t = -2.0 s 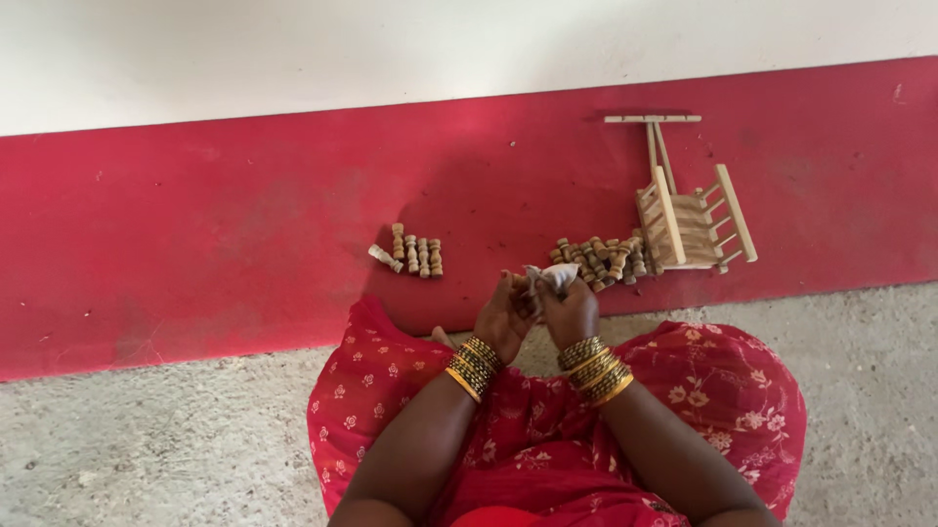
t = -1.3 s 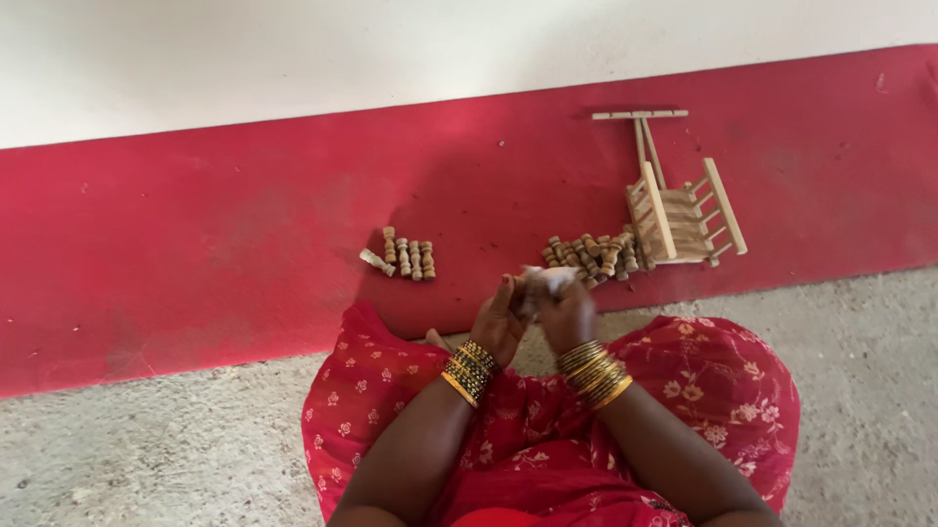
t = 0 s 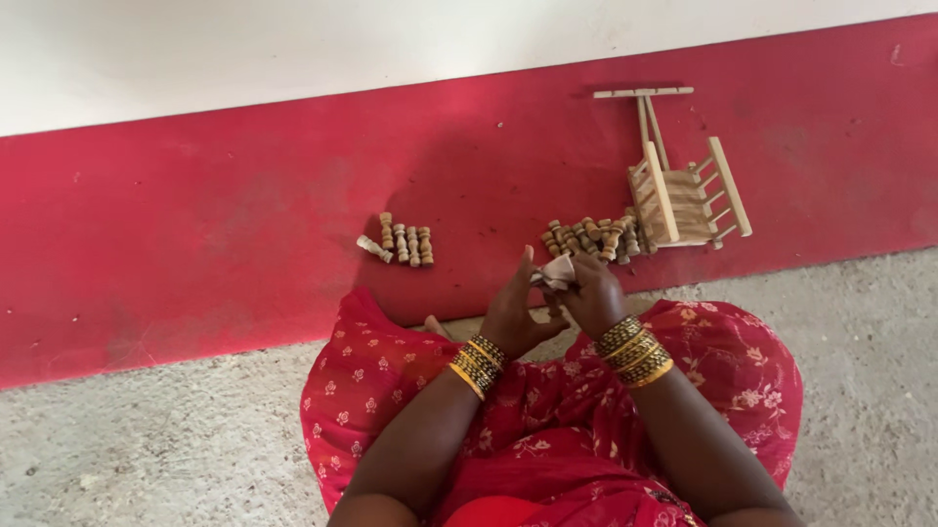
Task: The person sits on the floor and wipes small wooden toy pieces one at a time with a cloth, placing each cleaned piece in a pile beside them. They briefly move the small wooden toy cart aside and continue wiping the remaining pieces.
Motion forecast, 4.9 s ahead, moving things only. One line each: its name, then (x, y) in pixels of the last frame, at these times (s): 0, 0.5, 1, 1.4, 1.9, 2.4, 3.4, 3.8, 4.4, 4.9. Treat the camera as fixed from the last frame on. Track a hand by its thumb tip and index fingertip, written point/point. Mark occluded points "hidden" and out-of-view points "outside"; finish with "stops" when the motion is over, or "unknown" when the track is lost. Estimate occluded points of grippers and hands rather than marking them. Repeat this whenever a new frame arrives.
small white cloth: (555, 272) (662, 241) (616, 238) (612, 242) (618, 252) (547, 259) (552, 261) (541, 285) (561, 273) (560, 294)
turned wooden spindle: (545, 290) (513, 279) (541, 255) stops
turned wooden spindle: (425, 246) (425, 246) (425, 246) (439, 240) (457, 232) (516, 271) (528, 273) (532, 268) (546, 282) (536, 268)
left hand: (566, 324)/(525, 248) (523, 308)/(479, 258) (522, 301)/(491, 247) (422, 279)/(411, 230) (474, 249)/(456, 244) (509, 282)/(521, 258) (529, 298)/(526, 248) (553, 309)/(495, 227) (564, 310)/(525, 232) (552, 299)/(517, 235)
right hand: (554, 286)/(556, 278) (649, 241)/(645, 239) (603, 241)/(603, 237) (596, 245)/(600, 239) (604, 255)/(610, 253) (527, 269)/(527, 269) (538, 270)/(536, 263) (542, 295)/(540, 289) (555, 286)/(558, 278) (542, 303)/(533, 307)

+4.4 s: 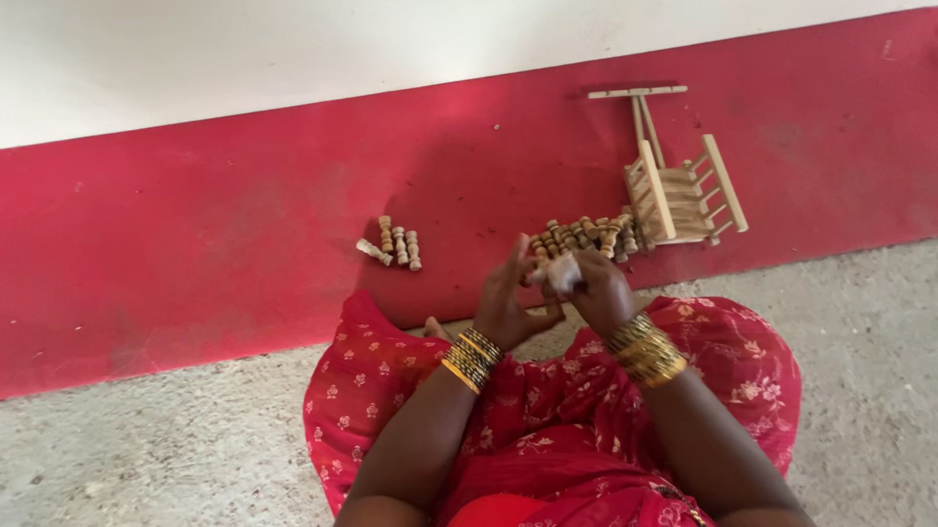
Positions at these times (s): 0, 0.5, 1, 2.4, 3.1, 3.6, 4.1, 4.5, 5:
small white cloth: (560, 272) (559, 293) (590, 256) (611, 264) (559, 276) (555, 281) (559, 280) (561, 277) (582, 277)
turned wooden spindle: (544, 281) (534, 267) (543, 275) (537, 255) stops
turned wooden spindle: (413, 250) (413, 250) (413, 250) (446, 243) (533, 287) (536, 282) (550, 292) (554, 286) (552, 279)
left hand: (563, 309)/(523, 232) (552, 299)/(515, 236) (527, 293)/(532, 277) (465, 267)/(428, 233) (531, 303)/(538, 268) (540, 315)/(515, 247) (557, 332)/(527, 248) (564, 335)/(534, 248) (539, 297)/(548, 267)
right hand: (554, 285)/(557, 277) (542, 302)/(533, 307) (580, 259)/(576, 266) (600, 260)/(598, 261) (544, 276)/(544, 276) (548, 287)/(548, 279) (551, 294)/(553, 284) (560, 291)/(554, 288) (563, 275)/(559, 282)

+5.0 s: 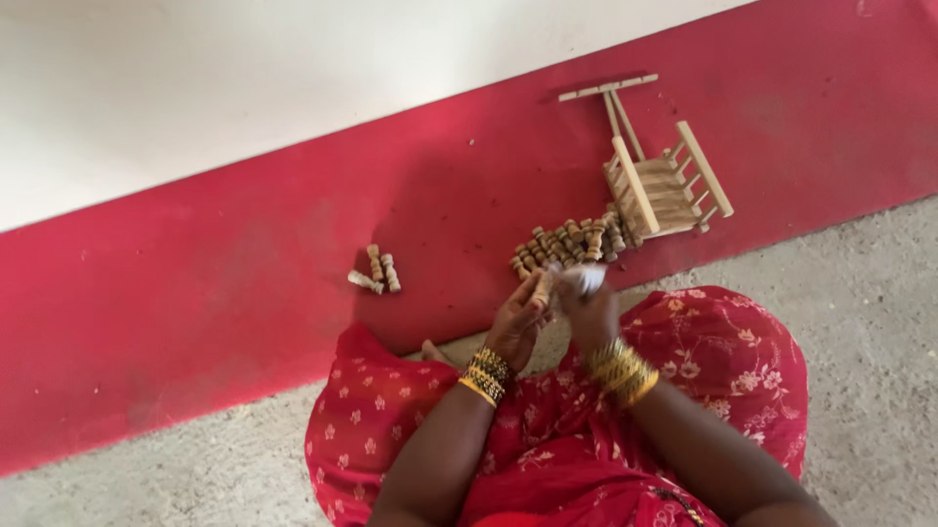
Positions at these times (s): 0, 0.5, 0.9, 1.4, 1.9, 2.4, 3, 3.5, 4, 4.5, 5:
small white cloth: (580, 278) (581, 274) (581, 278) (577, 277) (567, 281) (585, 275) (596, 276) (594, 283) (581, 262) (539, 282) (546, 270)
turned wooden spindle: (544, 287) (538, 289) (540, 292) (538, 291) (535, 294) (510, 275) hidden hidden hidden hidden hidden
turned wooden spindle: (390, 272) (390, 272) (390, 272) (390, 272) (390, 272) (390, 272) (390, 272) (449, 268) (510, 264) (519, 277) (517, 279)
left hand: (536, 304)/(545, 272) (525, 302)/(546, 283) (526, 306)/(545, 279) (523, 304)/(541, 283) (524, 304)/(542, 286) (517, 291)/(506, 267) (499, 283)/(464, 246) (404, 272)/(400, 247) (510, 276)/(505, 244) (511, 285)/(524, 258) (516, 286)/(529, 268)
right hand: (561, 279)/(558, 286) (564, 283)/(559, 286) (558, 284)/(558, 292) (558, 287)/(553, 291) (555, 286)/(555, 289) (573, 275)/(573, 278) (585, 279)/(585, 285) (580, 281)/(584, 287) (567, 271)/(565, 271) (529, 279)/(529, 274) (532, 272)/(532, 273)

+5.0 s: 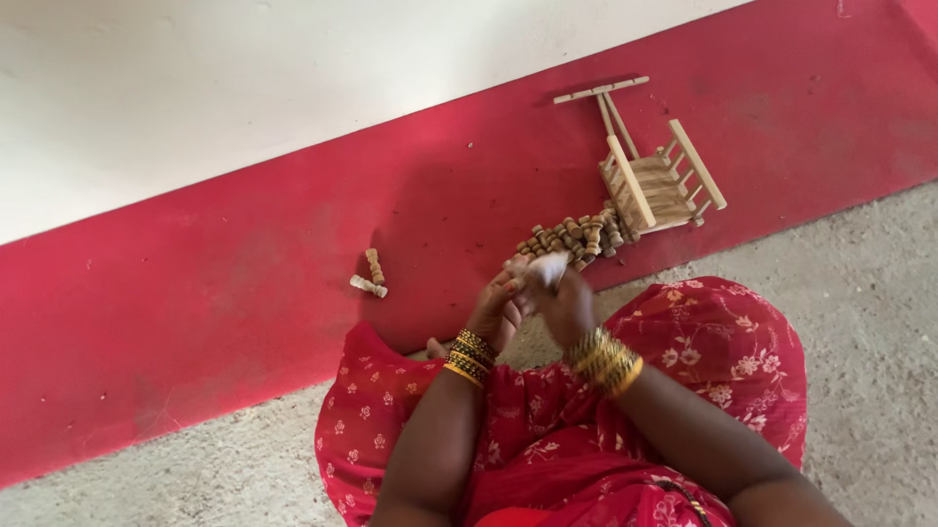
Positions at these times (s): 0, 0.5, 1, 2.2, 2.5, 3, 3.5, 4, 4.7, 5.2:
small white cloth: (547, 268) (561, 259) (553, 266) (551, 287) (551, 297) (586, 273) (590, 276) (608, 278) (562, 257) (515, 283)
turned wooden spindle: (519, 277) (525, 284) (522, 283) (528, 280) (528, 279) (498, 290) (511, 287) stops
turned wooden spindle: (375, 266) (375, 266) (375, 266) (375, 266) (375, 266) (375, 266) (375, 266) (423, 269) (507, 273) hidden
pale wooden spindle: (368, 285) (368, 285) (368, 285) (368, 285) (368, 285) (368, 285) (368, 285) (354, 278) (354, 235) (354, 235)
left hand: (517, 285)/(530, 268) (519, 289)/(536, 266) (518, 288)/(540, 268) (564, 323)/(517, 248) (566, 324)/(509, 246) (519, 300)/(494, 267) (422, 264)/(405, 231) (410, 267)/(398, 242) (498, 268)/(523, 259) (529, 270)/(540, 272)
right hand: (532, 270)/(532, 271) (537, 273)/(538, 279) (533, 268)/(532, 271) (546, 298)/(548, 285) (550, 302)/(547, 291) (575, 281)/(579, 285) (576, 285)/(583, 287) (595, 287)/(602, 289) (546, 264)/(549, 273) (519, 278)/(522, 278)

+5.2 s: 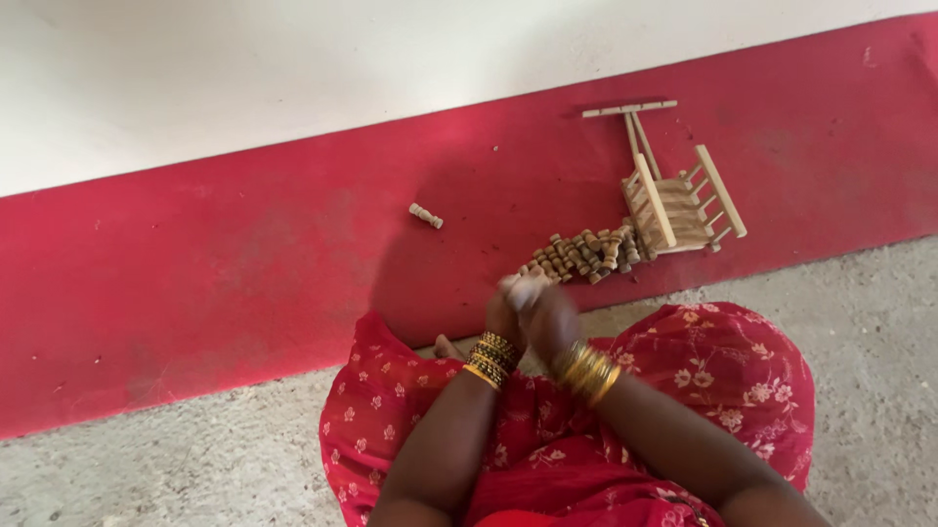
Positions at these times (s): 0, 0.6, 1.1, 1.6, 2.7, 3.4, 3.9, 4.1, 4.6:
small white cloth: (523, 290) (519, 297) (534, 280) (603, 277) (558, 296) (570, 274) (511, 286) (528, 270) (506, 295)
turned wooden spindle: hidden hidden (517, 299) (485, 279) (509, 299) (509, 299) hidden hidden hidden
pale wooden spindle: (425, 215) (425, 215) (425, 215) (425, 215) (494, 125) (511, 219) (448, 246) (397, 260) hidden
left hand: (538, 279)/(549, 282) (509, 279)/(530, 273) (498, 276)/(524, 274) (493, 265)/(484, 262) (459, 219)/(408, 181) (411, 281)/(451, 275) (475, 274)/(490, 261) (485, 275)/(499, 264) (508, 285)/(504, 262)
right hand: (528, 286)/(530, 286) (534, 276)/(540, 281) (523, 292)/(535, 289) (588, 277)/(591, 284) (544, 295)/(544, 307) (554, 275)/(556, 284) (501, 291)/(504, 284) (512, 275)/(523, 281) (510, 278)/(516, 273)

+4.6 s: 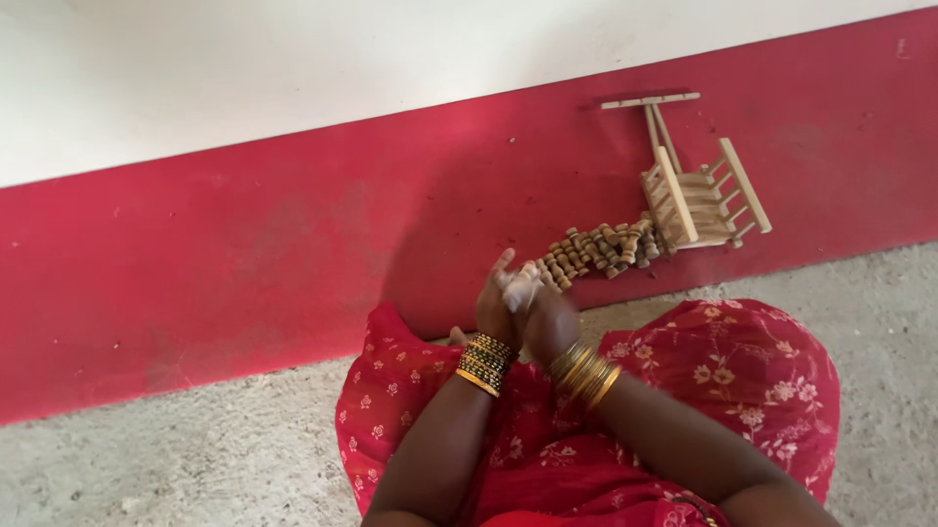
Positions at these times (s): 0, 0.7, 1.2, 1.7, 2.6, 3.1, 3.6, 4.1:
small white cloth: (520, 288) (519, 296) (548, 269) (562, 265) (638, 242) (625, 252) (562, 254) (488, 261)
pale wooden spindle: (504, 278) (506, 287) (526, 282) (541, 287) (500, 286) (506, 295) (459, 286) (421, 302)
bunch of wooden spindles: (601, 250) (601, 250) (601, 250) (601, 250) (601, 250) (575, 258) (510, 249) (445, 241)
left hand: (522, 279)/(518, 255) (504, 269)/(517, 256) (519, 269)/(509, 246) (523, 285)/(523, 255) (499, 285)/(486, 276) (542, 308)/(493, 283) (503, 280)/(457, 281) (456, 266)/(414, 298)
right hand: (525, 271)/(530, 267) (516, 290)/(524, 285) (542, 276)/(552, 279) (543, 279)/(546, 284) (626, 249)/(646, 221) (612, 274)/(636, 226) (553, 278)/(563, 234) (487, 269)/(482, 230)

